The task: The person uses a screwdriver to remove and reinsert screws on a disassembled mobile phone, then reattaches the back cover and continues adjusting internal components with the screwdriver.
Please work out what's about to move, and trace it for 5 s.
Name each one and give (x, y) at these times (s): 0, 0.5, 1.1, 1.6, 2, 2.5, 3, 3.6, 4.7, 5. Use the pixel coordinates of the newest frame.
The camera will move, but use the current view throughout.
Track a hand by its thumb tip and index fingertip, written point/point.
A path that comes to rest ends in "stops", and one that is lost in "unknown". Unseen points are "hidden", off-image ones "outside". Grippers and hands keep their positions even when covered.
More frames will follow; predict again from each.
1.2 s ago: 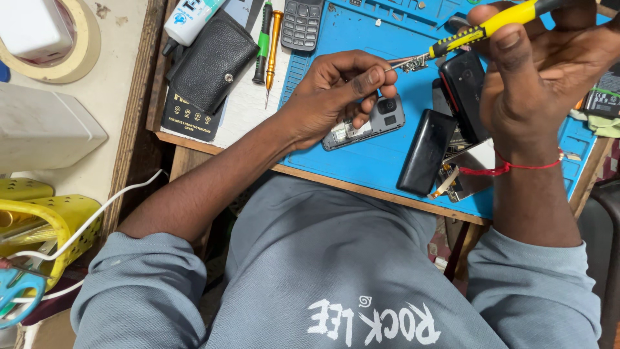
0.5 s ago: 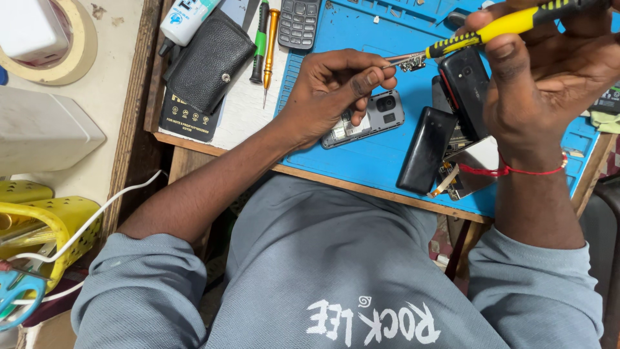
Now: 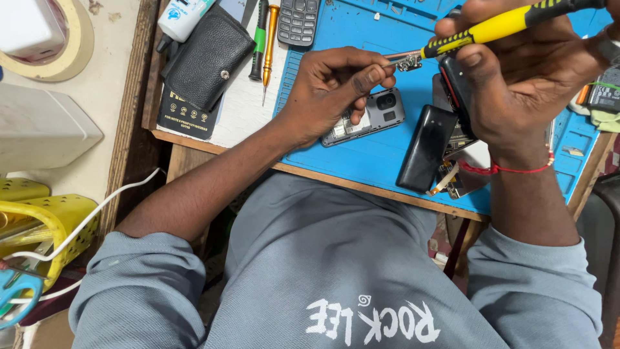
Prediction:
yellow and black screwdriver: (496, 27) (493, 38) (508, 35) (475, 33) (452, 36) (445, 41) (440, 49) (433, 53) (433, 56) (423, 58)
left hand: (377, 76)/(391, 69) (380, 81)/(394, 76) (387, 97)/(397, 80) (379, 144)/(374, 83) (372, 134)/(366, 93) stops
right hand: (468, 44)/(515, 19) (461, 48)/(519, 20) (482, 48)/(531, 17) (460, 54)/(502, 24) (443, 53)/(472, 28) (434, 59)/(471, 33) (430, 65)/(449, 40) (428, 67)/(453, 40) (427, 74)/(496, 27) (422, 78)/(494, 39)

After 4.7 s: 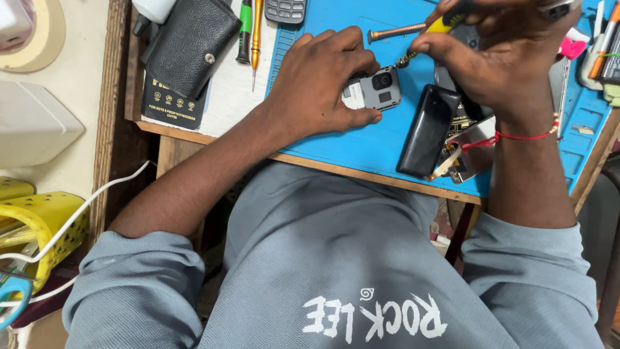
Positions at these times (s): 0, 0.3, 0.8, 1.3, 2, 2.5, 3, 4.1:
yellow and black screwdriver: (439, 26) (428, 29) (424, 32) (432, 32) (423, 35) (419, 38) (423, 32) (435, 27)
right hand: (431, 48)/outside (426, 53)/(509, 3) (441, 56)/outside (437, 61)/outside (435, 55)/(508, 4) (425, 41)/(468, 6) (415, 50)/(458, 5) (428, 32)/outside

